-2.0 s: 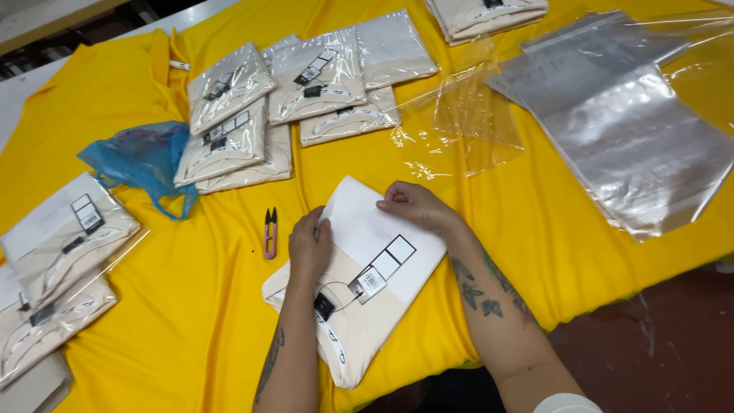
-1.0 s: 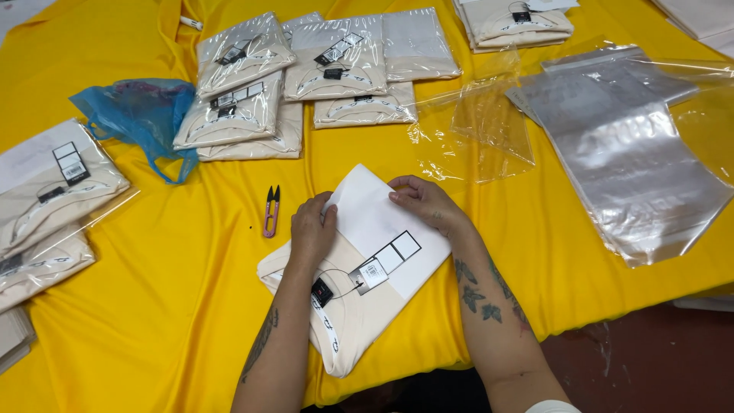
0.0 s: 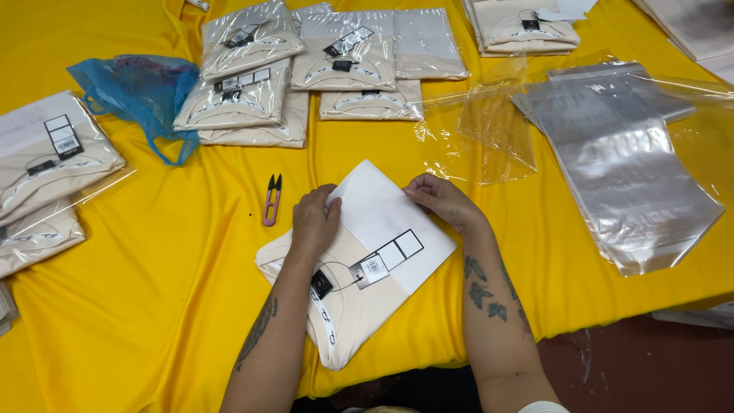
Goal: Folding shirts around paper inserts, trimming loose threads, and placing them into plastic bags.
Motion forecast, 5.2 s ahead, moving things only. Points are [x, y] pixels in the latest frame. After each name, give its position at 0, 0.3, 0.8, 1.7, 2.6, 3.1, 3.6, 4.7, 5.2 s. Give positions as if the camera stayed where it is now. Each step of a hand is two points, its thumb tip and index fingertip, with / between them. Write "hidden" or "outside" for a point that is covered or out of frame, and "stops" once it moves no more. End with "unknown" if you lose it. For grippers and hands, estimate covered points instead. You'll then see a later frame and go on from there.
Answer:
right hand: [407, 191]/[408, 190] [403, 194]/[404, 190] [402, 191]/[402, 190] [405, 181]/[416, 151] [390, 197]/[392, 180] [398, 194]/[404, 196] [396, 194]/[406, 196] [399, 192]/[401, 192] [401, 193]/[399, 190]

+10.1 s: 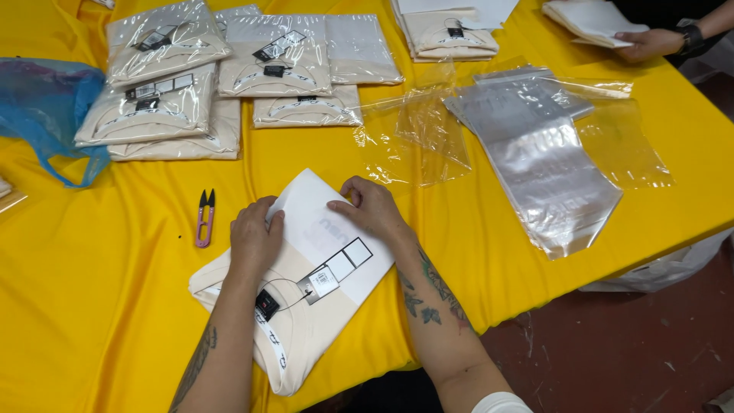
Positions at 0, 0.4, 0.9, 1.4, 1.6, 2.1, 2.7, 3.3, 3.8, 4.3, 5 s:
right hand: [332, 204]/[342, 196] [333, 203]/[342, 198] [332, 202]/[339, 191] [332, 205]/[340, 197] [333, 205]/[342, 199] [333, 206]/[343, 203] [332, 208]/[342, 203] [357, 176]/[398, 139] [354, 175]/[351, 162] [344, 193]/[345, 186] [343, 196]/[345, 199]

